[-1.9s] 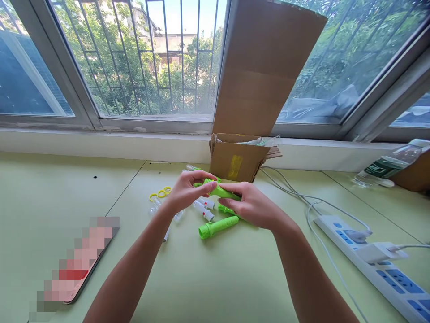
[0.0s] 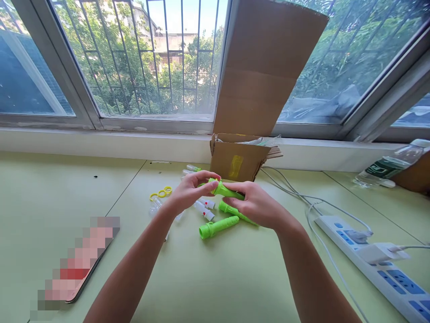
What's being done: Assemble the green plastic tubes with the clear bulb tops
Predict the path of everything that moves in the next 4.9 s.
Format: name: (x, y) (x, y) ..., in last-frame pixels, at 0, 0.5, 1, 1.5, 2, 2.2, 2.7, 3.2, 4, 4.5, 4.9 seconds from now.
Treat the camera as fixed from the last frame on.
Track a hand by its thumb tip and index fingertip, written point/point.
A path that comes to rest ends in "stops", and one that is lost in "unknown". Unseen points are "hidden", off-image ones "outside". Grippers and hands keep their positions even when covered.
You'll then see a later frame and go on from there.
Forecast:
yellow plastic ring: (215, 184) (216, 185) (213, 188) (212, 192) (211, 193) (211, 193) (210, 194) (211, 192) (212, 190) (213, 189) (215, 185)
left hand: (220, 184)/(221, 180) (219, 186)/(218, 181) (216, 183)/(216, 182) (216, 185)/(216, 188) (215, 183)/(214, 187) (214, 183)/(214, 187) (218, 187)/(213, 187) (215, 182)/(216, 185) (215, 179)/(211, 184) (217, 179)/(214, 182) (216, 181)/(216, 179)

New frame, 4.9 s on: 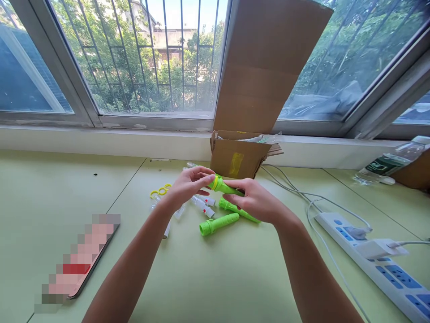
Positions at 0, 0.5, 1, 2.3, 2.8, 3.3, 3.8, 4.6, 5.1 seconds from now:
green plastic tube: (226, 188) (226, 190) (225, 192) (224, 182) (219, 182) (218, 182) (221, 182) stops
yellow plastic ring: (216, 182) (215, 186) (212, 188) (211, 171) stops
left hand: (217, 178)/(217, 176) (218, 184)/(220, 180) (215, 188)/(215, 182) (212, 179)/(209, 173) (206, 180)/(206, 185) (206, 181)/(204, 185) (208, 183)/(208, 186) (208, 176)/(206, 175) (208, 178)/(206, 180)
right hand: (225, 197)/(220, 200) (226, 200)/(219, 202) (225, 202)/(217, 204) (228, 192)/(220, 183) (228, 195)/(215, 174) (227, 196)/(212, 174) (231, 194)/(216, 172) (231, 190)/(220, 173) (232, 192)/(220, 174)

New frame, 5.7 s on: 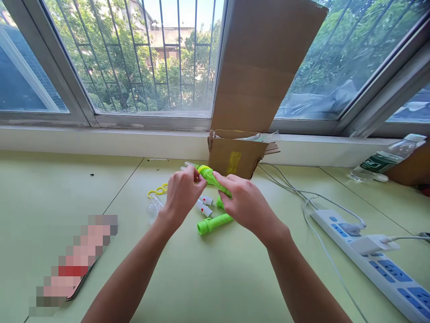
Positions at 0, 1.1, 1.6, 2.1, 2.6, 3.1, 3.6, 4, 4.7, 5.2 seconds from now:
left hand: (199, 179)/(199, 182) (206, 176)/(203, 178) (200, 181)/(200, 188) (204, 177)/(202, 178) (200, 171)/(198, 165) (202, 176)/(202, 179) (201, 179)/(201, 183) (205, 179)/(204, 179) (202, 167)/(200, 155) (206, 173)/(202, 160)
right hand: (225, 192)/(213, 173) (226, 188)/(220, 174) (226, 189)/(215, 178) (232, 185)/(221, 171) (225, 184)/(220, 174) (224, 183)/(218, 174) (222, 185)/(215, 178) (226, 183)/(219, 175) (221, 182)/(216, 172) (222, 183)/(215, 176)

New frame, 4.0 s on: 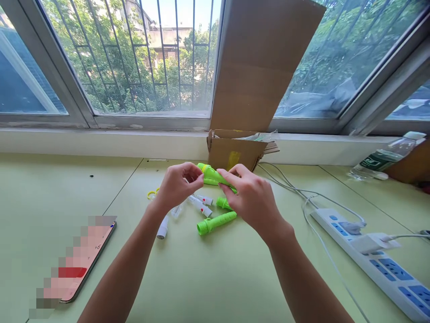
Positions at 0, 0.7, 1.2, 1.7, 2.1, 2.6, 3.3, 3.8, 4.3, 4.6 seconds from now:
green plastic tube: (217, 177) (218, 176) (218, 178) (218, 178) (219, 181) (221, 185) (219, 191) (219, 185) (222, 187) (221, 181)
yellow plastic ring: (205, 170) (204, 168) (204, 173) (207, 173) (210, 176) (211, 182) (211, 187) (211, 183) (213, 182) (214, 177)
left hand: (204, 180)/(202, 180) (200, 168)/(199, 155) (204, 173)/(201, 161) (207, 176)/(203, 161) (210, 179)/(206, 164) (212, 186)/(211, 173) (210, 193)/(211, 183) (212, 185)/(211, 178) (216, 180)/(213, 180) (203, 179)/(206, 180)
right hand: (225, 183)/(218, 175) (220, 182)/(214, 172) (220, 183)/(213, 176) (223, 181)/(215, 177) (224, 183)/(218, 190) (221, 194)/(219, 194) (219, 195)/(224, 206) (217, 193)/(216, 189) (217, 198)/(218, 198) (219, 192)/(223, 195)

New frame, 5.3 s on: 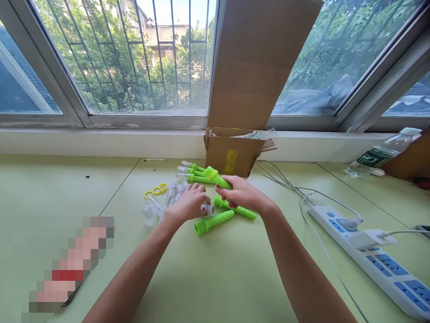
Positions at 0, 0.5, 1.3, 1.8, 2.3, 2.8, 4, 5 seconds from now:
green plastic tube: (220, 180) (221, 182) (216, 188) (216, 190) (217, 191) (219, 189) (223, 188) (219, 191)
yellow plastic ring: (212, 176) (214, 179) (211, 186) (210, 189) (213, 189) (215, 186) (219, 185) (210, 189)
white light module with red button: (206, 208) (196, 181) (193, 181) (195, 185) (198, 184) (203, 181) (206, 178) (199, 185)
clear bulb top: hidden (192, 203) (192, 203) (192, 203) (192, 203) (192, 203) (184, 171) (191, 183)
left hand: (205, 211)/(211, 207) (202, 186)/(198, 182) (198, 181)/(196, 178) (202, 187)/(200, 184) (206, 187)/(204, 181) (191, 199)/(199, 194) (191, 175)/(188, 177) (198, 175)/(198, 178)
right hand: (215, 189)/(220, 192) (219, 192)/(218, 192) (216, 200)/(211, 197) (219, 203)/(209, 199) (220, 204)/(213, 201) (222, 201)/(216, 199) (224, 199)/(219, 197) (219, 201)/(210, 193)

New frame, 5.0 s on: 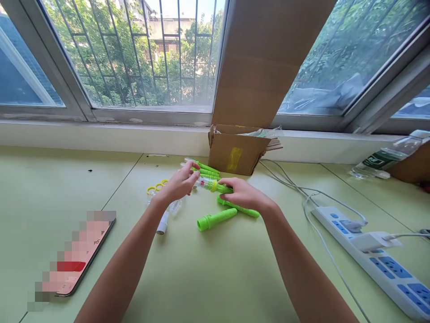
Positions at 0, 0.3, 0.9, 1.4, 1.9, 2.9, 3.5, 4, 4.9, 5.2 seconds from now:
green plastic tube: (223, 188) (224, 186) (224, 183) (223, 183) (224, 183) (223, 183) (223, 182) (222, 181) (221, 175) (219, 175)
yellow plastic ring: (214, 186) (215, 183) (215, 180) (213, 180) (212, 180) (212, 179) (212, 179) (211, 178) (208, 171) (205, 171)
white light module with red button: (203, 182) (204, 179) (204, 176) (201, 175) (201, 174) (201, 175) (201, 174) (199, 175) (198, 166) (195, 166)
clear bulb top: (196, 179) (199, 178) (198, 174) (197, 173) (197, 172) (196, 173) (196, 172) (194, 173) (192, 164) (189, 165)
left hand: (203, 172)/(202, 174) (204, 175)/(199, 165) (202, 170)/(199, 166) (202, 175)/(199, 168) (201, 174)/(199, 168) (200, 171)/(198, 168) (199, 169)/(196, 170) (197, 165)/(188, 176) (199, 160)/(195, 168) (197, 159)/(192, 171)
right hand: (223, 199)/(214, 190) (225, 195)/(222, 188) (223, 191)/(220, 186) (222, 191)/(223, 185) (221, 192)/(223, 184) (220, 190)/(221, 186) (222, 185)/(220, 191) (221, 186)/(216, 178) (219, 182)/(216, 173) (217, 181)/(214, 172)

